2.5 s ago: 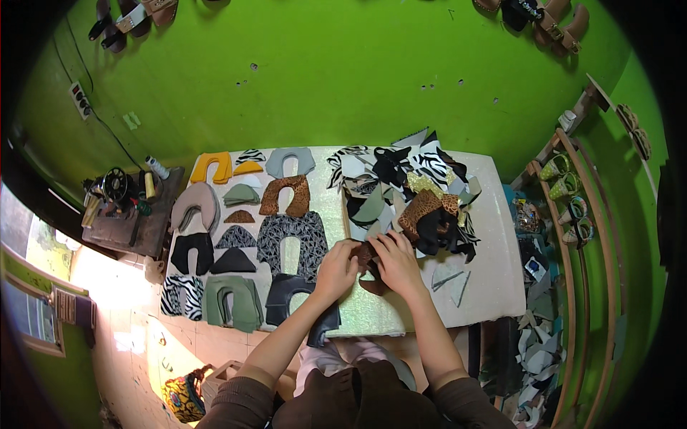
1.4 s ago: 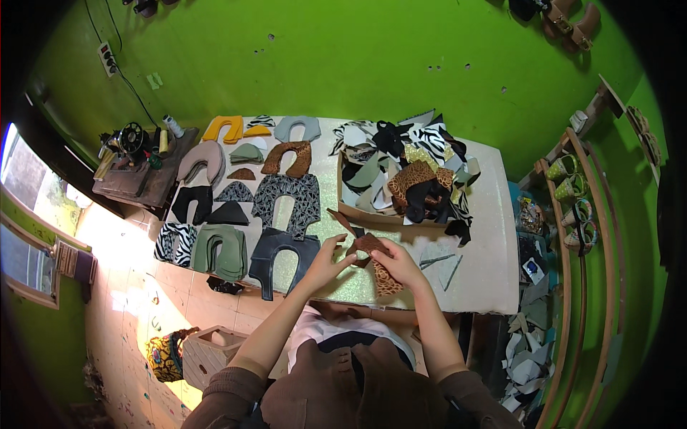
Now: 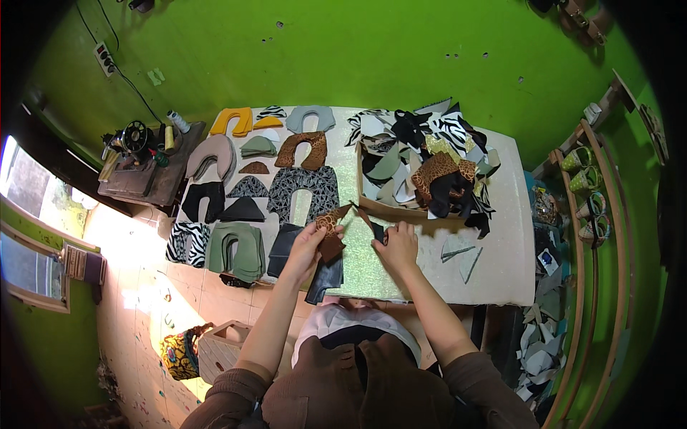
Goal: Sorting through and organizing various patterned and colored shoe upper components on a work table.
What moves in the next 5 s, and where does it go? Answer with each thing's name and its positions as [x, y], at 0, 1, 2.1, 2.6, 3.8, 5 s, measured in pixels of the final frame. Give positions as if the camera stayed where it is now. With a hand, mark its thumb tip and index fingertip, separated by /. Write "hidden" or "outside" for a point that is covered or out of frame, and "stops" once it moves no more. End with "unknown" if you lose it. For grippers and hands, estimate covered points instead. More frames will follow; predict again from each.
leopard-print shoe upper: [331, 231] [288, 221] [283, 226] [282, 222] [291, 230] [319, 218]
black U-shaped shoe upper: [371, 225] [339, 215] [326, 214] [330, 258] [307, 249] [307, 249]
left hand: [324, 226]/[333, 219] [293, 217]/[303, 206] [293, 223]/[302, 211] [292, 222]/[302, 211] [305, 232]/[310, 220] [301, 210]/[312, 211]
right hand: [379, 241]/[389, 236] [353, 226]/[355, 214] [320, 235]/[320, 223] [328, 237]/[321, 231] [318, 217]/[321, 215] [353, 231]/[341, 216]

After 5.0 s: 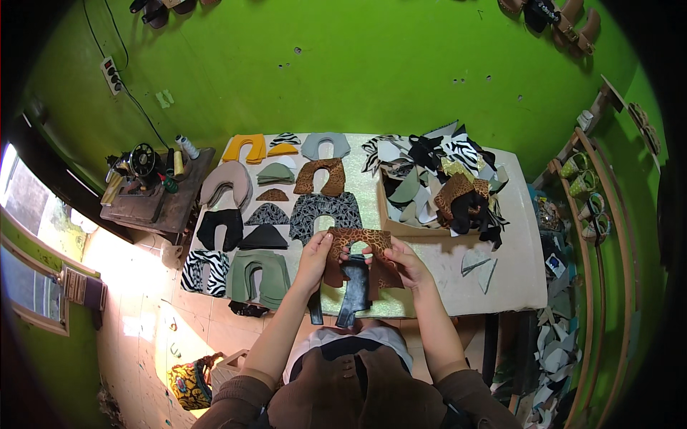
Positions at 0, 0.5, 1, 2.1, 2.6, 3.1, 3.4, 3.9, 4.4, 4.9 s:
leopard-print shoe upper: [360, 240] [391, 241] [375, 247] [324, 174] stops
left hand: [330, 235]/[340, 235] [347, 237]/[357, 235] [340, 242]/[350, 240] [309, 182]/[307, 178] [323, 178]/[322, 159] [323, 179]/[324, 165] [328, 186]/[328, 168] [323, 186]/[319, 169] [328, 190]/[318, 176] [329, 199]/[328, 183]
right hand: [386, 252]/[371, 239] [414, 246]/[398, 237] [395, 245]/[384, 244] [343, 182]/[343, 169] [330, 180]/[331, 158] [334, 177]/[335, 164] [331, 184]/[334, 163] [337, 184]/[345, 166] [334, 190]/[345, 175] [335, 197]/[342, 178]

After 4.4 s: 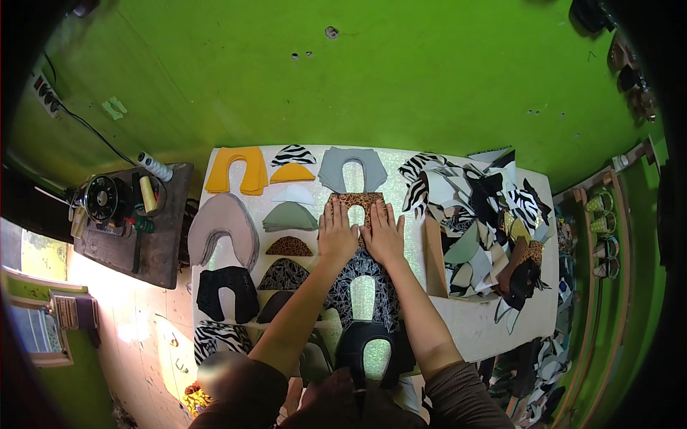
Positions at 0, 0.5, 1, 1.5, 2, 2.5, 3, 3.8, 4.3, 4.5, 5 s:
leopard-print shoe upper: [515, 260] [515, 260] [515, 260] [504, 276] [550, 261] [553, 248] [541, 286] [526, 296] [463, 282] [412, 276] [359, 212]
left hand: [355, 225]/[339, 204] [364, 248]/[361, 226] [443, 277]/[437, 259] [482, 273]/[483, 262] [522, 264]/[514, 252] [519, 247]/[511, 233] [529, 255]/[524, 250] [512, 267]/[502, 266] [436, 290]/[438, 276] [382, 271]/[386, 269] [333, 209]/[324, 221]
right hand: [364, 227]/[376, 205] [375, 251]/[382, 225] [447, 293]/[443, 278] [499, 266]/[497, 252] [541, 250]/[546, 246] [570, 236]/[573, 230] [547, 268]/[551, 250] [527, 296]/[514, 283] [477, 270]/[468, 259] [438, 274]/[427, 262] [383, 214]/[381, 212]

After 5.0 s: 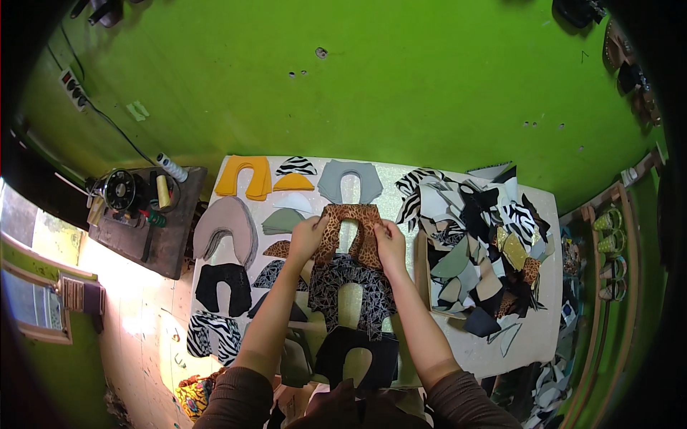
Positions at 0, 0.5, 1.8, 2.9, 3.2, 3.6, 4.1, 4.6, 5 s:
leopard-print shoe upper: hidden hidden hidden hidden [488, 293] [503, 277] [482, 280] [479, 273] [505, 305]
left hand: [327, 219]/[318, 229] [329, 218]/[325, 215] [344, 244]/[342, 223] [485, 317]/[492, 305] [475, 308]/[479, 296] [480, 305]/[478, 293] [483, 290]/[478, 281] [482, 283]/[484, 276] [498, 310]/[503, 311]
right hand: [374, 226]/[373, 224] [375, 223]/[376, 219] [356, 240]/[358, 217] [509, 304]/[509, 292] [495, 300]/[500, 289] [515, 282]/[512, 277] [511, 284]/[507, 276] [518, 273]/[531, 253] [518, 289]/[518, 277]

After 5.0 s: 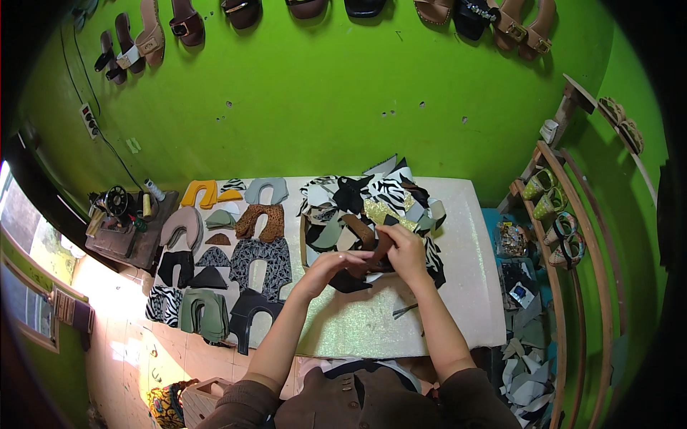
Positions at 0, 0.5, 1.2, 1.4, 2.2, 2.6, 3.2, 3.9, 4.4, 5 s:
leopard-print shoe upper: [370, 257] [365, 257] [354, 261] [360, 264] [338, 276] [343, 274] [320, 265] [267, 305] [270, 326] [270, 335]
leopard-print upper with brown backing: [357, 227] [357, 227] [357, 227] [357, 227] [381, 219] [374, 262] [346, 286] [287, 295] [271, 330] [275, 334]
left hand: [344, 250]/[363, 259] [360, 261]/[359, 261] [336, 257]/[335, 260] [336, 263]/[337, 263] [325, 266]/[333, 255] [340, 266]/[346, 256] [330, 275]/[322, 252] [266, 294]/[278, 292] [264, 301]/[278, 307] [269, 308]/[281, 314]
right hand: [387, 244]/[379, 230] [385, 258]/[379, 241] [377, 262]/[384, 263] [379, 257]/[386, 259] [390, 237]/[396, 235] [377, 255]/[384, 252] [359, 287]/[358, 288] [312, 289]/[309, 295] [288, 317]/[284, 311] [281, 330]/[273, 322]

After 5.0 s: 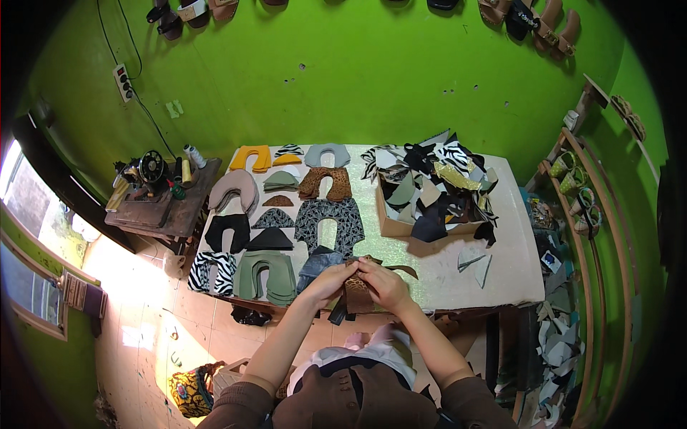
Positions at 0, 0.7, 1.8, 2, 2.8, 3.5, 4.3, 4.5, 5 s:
leopard-print shoe upper: [357, 287] [377, 278] [385, 260] [364, 249] [323, 175] [323, 172] hidden hidden hidden
leopard-print upper with brown backing: [365, 285] [378, 282] [387, 262] [366, 251] [324, 177] [323, 174] hidden hidden hidden
left hand: [350, 262]/[361, 268] [366, 265]/[363, 269] [366, 255]/[370, 260] [348, 247]/[352, 248] [308, 191]/[309, 194] [325, 212]/[324, 199] [415, 223]/[415, 211] [430, 221]/[429, 207] [428, 225]/[424, 217]
right hand: [366, 282]/[361, 273] [383, 283]/[383, 276] [401, 274]/[396, 271] [386, 262]/[382, 261] [349, 187]/[347, 190] [347, 210]/[344, 199] [436, 222]/[427, 209] [447, 217]/[444, 211] [444, 219]/[438, 213]

